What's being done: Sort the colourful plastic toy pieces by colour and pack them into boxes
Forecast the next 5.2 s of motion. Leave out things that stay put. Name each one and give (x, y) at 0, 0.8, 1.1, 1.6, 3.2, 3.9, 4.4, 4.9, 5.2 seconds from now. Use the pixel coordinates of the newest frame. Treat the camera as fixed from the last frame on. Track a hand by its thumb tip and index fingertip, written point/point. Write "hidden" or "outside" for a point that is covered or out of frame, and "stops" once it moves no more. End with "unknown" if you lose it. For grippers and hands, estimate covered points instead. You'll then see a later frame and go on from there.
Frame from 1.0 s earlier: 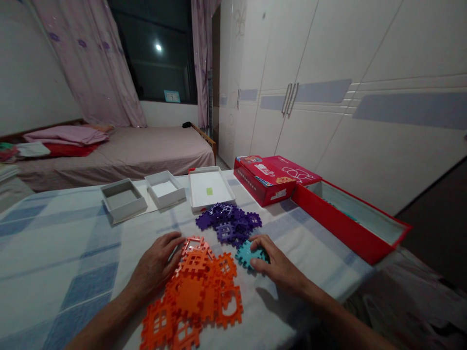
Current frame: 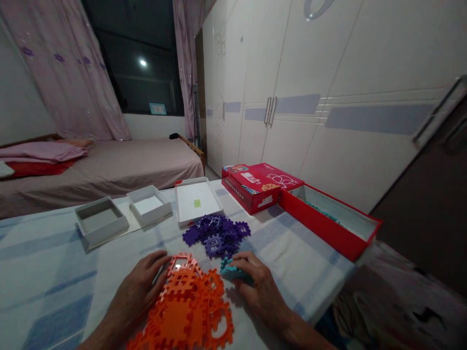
solid teal toy pieces: (233, 267) (320, 206) (320, 206) (320, 206) hidden hidden hidden hidden hidden
large patterned box lid with white inside: (197, 200) (197, 200) (197, 200) (197, 198) (330, 202) (329, 205) stops
right hand: (239, 281)/(227, 273) (279, 200)/(276, 193) (208, 218)/(205, 212) (185, 217)/(187, 219) (375, 208)/(379, 214) unknown

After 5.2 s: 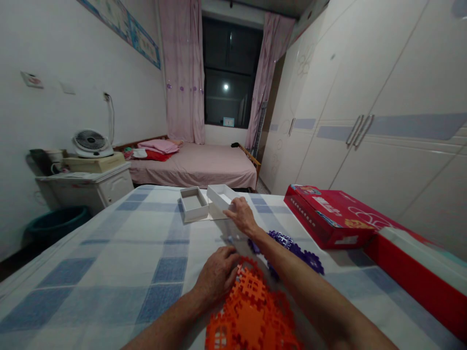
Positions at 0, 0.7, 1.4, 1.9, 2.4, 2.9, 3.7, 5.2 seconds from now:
long white box: (222, 200) (408, 306) (413, 299) stops
large bunch of purple toy pieces: (292, 250) (292, 250) (292, 250) (283, 256) (284, 248) (294, 245) (399, 251) (415, 293)
purple window toy piece: hidden hidden hidden hidden hidden hidden (350, 283) (341, 277)
right hand: (228, 212)/(231, 207) outside (303, 261)/(307, 238) (270, 257)/(270, 235) (282, 254)/(277, 240) (287, 246)/(284, 234) (381, 231)/(376, 224) (342, 284)/(332, 269)

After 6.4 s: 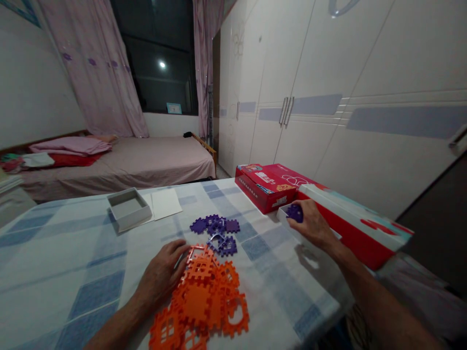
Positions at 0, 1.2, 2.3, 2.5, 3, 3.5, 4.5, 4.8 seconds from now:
small bunch of purple toy pieces: (217, 228) (216, 223) (294, 191) (312, 201) (303, 214) hidden hidden hidden
solid purple toy piece: (232, 226) (232, 226) (232, 226) (232, 226) (232, 226) (233, 232) (224, 244) (218, 244)
right hand: (291, 219)/(291, 206) (214, 226)/(212, 216) (288, 191)/(291, 184) (304, 201)/(307, 194) (302, 204)/(296, 205) (235, 236)/(231, 226) (230, 255)/(227, 239) (230, 251)/(224, 237)

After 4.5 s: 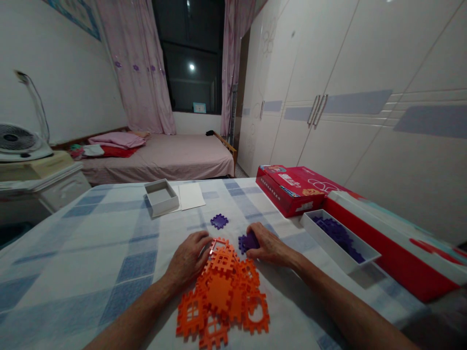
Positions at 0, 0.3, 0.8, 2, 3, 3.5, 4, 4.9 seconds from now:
solid purple toy piece: (250, 240) (246, 239) (214, 218) (339, 223) hidden hidden hidden hidden
purple window toy piece: (245, 245) (244, 243) (216, 221) (336, 225) hidden hidden hidden hidden
solid purple toy piece: (219, 222) (219, 222) (214, 222) (336, 226) hidden hidden hidden hidden
flat white card lid: (191, 195) (191, 195) (191, 195) (191, 195) (190, 194) (206, 182) (337, 215) (336, 230)
right hand: (250, 253)/(248, 237) (250, 249)/(245, 235) (213, 225)/(213, 213) (329, 221)/(328, 214) (187, 206)/(202, 195) (219, 189)/(218, 188) (363, 251)/(344, 223) (335, 240)/(341, 228)

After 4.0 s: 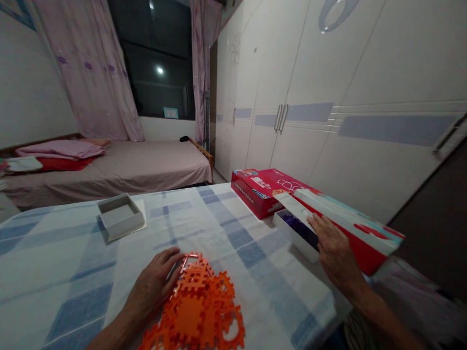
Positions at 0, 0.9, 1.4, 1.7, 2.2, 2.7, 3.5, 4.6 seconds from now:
flat white card lid: (301, 213) (302, 226) (301, 225) (302, 226) (301, 226) (305, 228) stops
small grey-white box: (120, 216) (120, 216) (120, 216) (120, 216) (120, 216) (120, 216) (127, 216) (226, 224)
left hand: (181, 266)/(185, 257) (181, 266)/(185, 257) (181, 267)/(185, 257) (181, 266)/(185, 258) (181, 266)/(185, 258) (181, 266)/(188, 258) (117, 228)/(126, 223) (182, 258)/(192, 251)
right hand: (323, 242)/(307, 219) (302, 235)/(307, 223) (302, 234)/(304, 221) (303, 233)/(304, 222) (302, 235)/(307, 220) (244, 235)/(240, 230) (238, 241)/(232, 238) outside/(192, 292)

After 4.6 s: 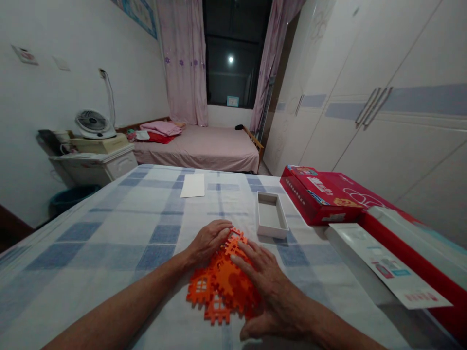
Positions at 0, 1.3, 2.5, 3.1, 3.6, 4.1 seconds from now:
small bunch of orange toy pieces: (244, 264) (243, 228) (269, 221) stops
large bunch of orange toy pieces: (229, 278) (229, 278) (228, 258) (227, 253) (227, 248) (248, 236)
right hand: (245, 338)/(233, 258) (241, 234)/(241, 225) (233, 315)/(221, 251) (235, 266)/(222, 248) (241, 250)/(226, 243) (252, 233)/(246, 225)

